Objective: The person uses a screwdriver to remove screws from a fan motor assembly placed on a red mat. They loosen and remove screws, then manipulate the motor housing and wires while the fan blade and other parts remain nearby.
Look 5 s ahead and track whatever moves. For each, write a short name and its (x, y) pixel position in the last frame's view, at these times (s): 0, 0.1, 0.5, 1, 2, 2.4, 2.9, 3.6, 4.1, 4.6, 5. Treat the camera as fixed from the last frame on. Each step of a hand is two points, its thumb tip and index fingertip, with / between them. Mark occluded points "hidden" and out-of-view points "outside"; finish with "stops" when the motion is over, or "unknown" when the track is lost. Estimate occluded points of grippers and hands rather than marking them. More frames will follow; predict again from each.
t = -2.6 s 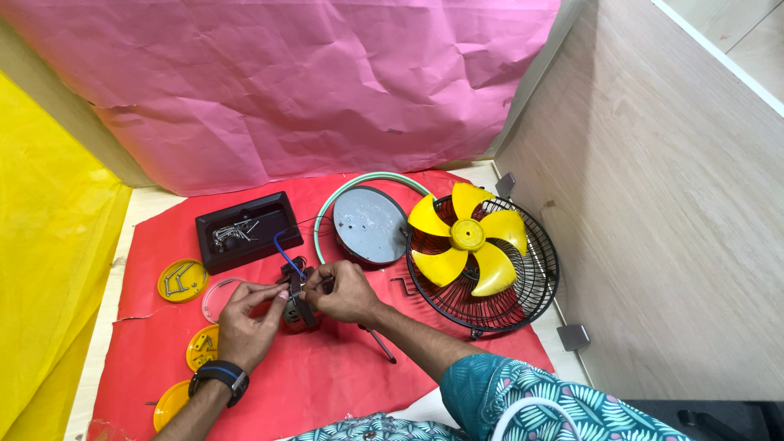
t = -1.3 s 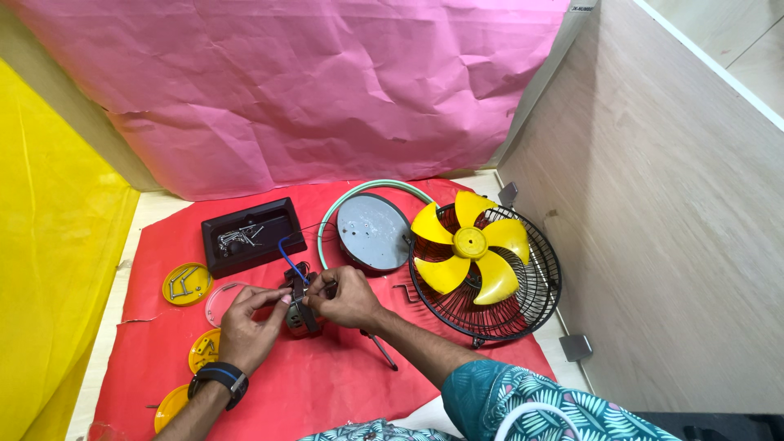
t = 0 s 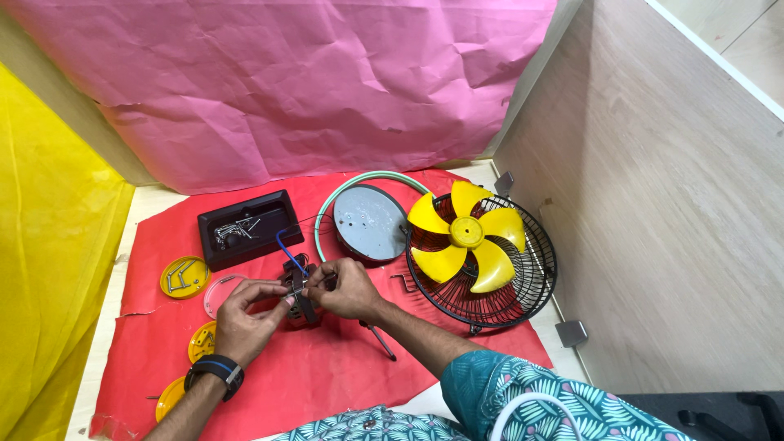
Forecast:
black-handled screwdriver: (366, 325) (367, 324) (367, 325) (367, 324) (367, 264) (366, 263) (365, 258) (366, 262) (367, 255) stops
right hand: (310, 293)/(312, 292) (309, 293)/(313, 291) (309, 293)/(313, 292) (307, 296)/(313, 292) (405, 238)/(415, 227) (400, 236)/(408, 225) (405, 232)/(407, 222) (400, 238)/(406, 225) (397, 236)/(407, 224) (400, 231)/(407, 223) (401, 230)/(408, 227)

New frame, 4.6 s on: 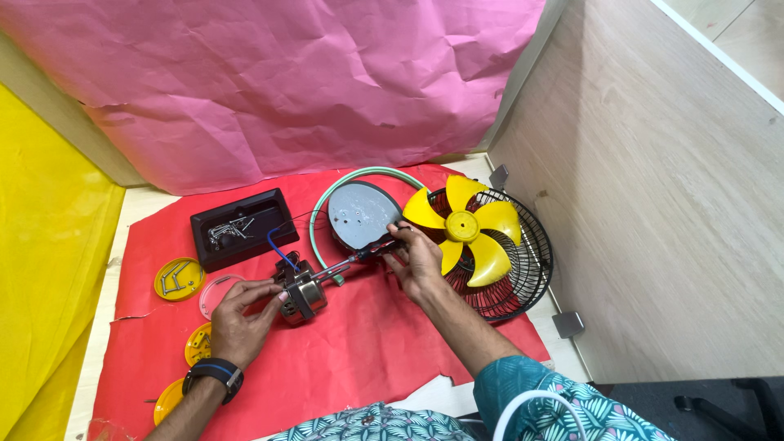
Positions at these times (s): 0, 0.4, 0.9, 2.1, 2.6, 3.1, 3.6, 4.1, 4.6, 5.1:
black-handled screwdriver: (361, 254) (359, 251) (361, 254) (370, 251) (388, 292) (327, 270) (386, 331) stops
right hand: (396, 227)/(402, 219) (397, 227)/(404, 223) (395, 232)/(406, 224) (409, 233)/(414, 219) (378, 229)/(377, 222) (303, 282)/(313, 286) (307, 282)/(322, 284) (304, 283)/(309, 281) stops

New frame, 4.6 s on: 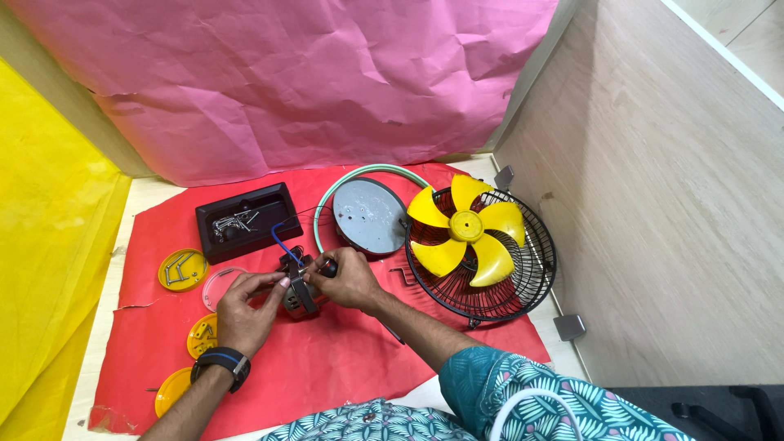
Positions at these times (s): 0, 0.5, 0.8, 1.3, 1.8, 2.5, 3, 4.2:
black-handled screwdriver: (385, 326) (383, 325) (384, 326) (382, 326) (381, 326) (381, 327) (330, 268) (374, 320)
metal fan motor with wires: (300, 292) (298, 292) (298, 292) (297, 291) (297, 290) (296, 290) (297, 291) (301, 269)
long silver screw: hidden hidden hidden hidden hidden hidden (183, 261) (234, 258)
left hand: (284, 285)/(281, 276) (281, 278)/(278, 275) (281, 278)/(279, 275) (280, 275)/(279, 272) (274, 281)/(280, 272) (263, 288)/(260, 280) (185, 266)/(173, 265) (229, 268)/(228, 263)
right hand: (308, 279)/(312, 277) (307, 279)/(311, 278) (309, 278)/(313, 277) (307, 277)/(313, 277) (307, 276)/(313, 276) (308, 275)/(314, 276) (310, 274)/(316, 274) (318, 266)/(320, 265)

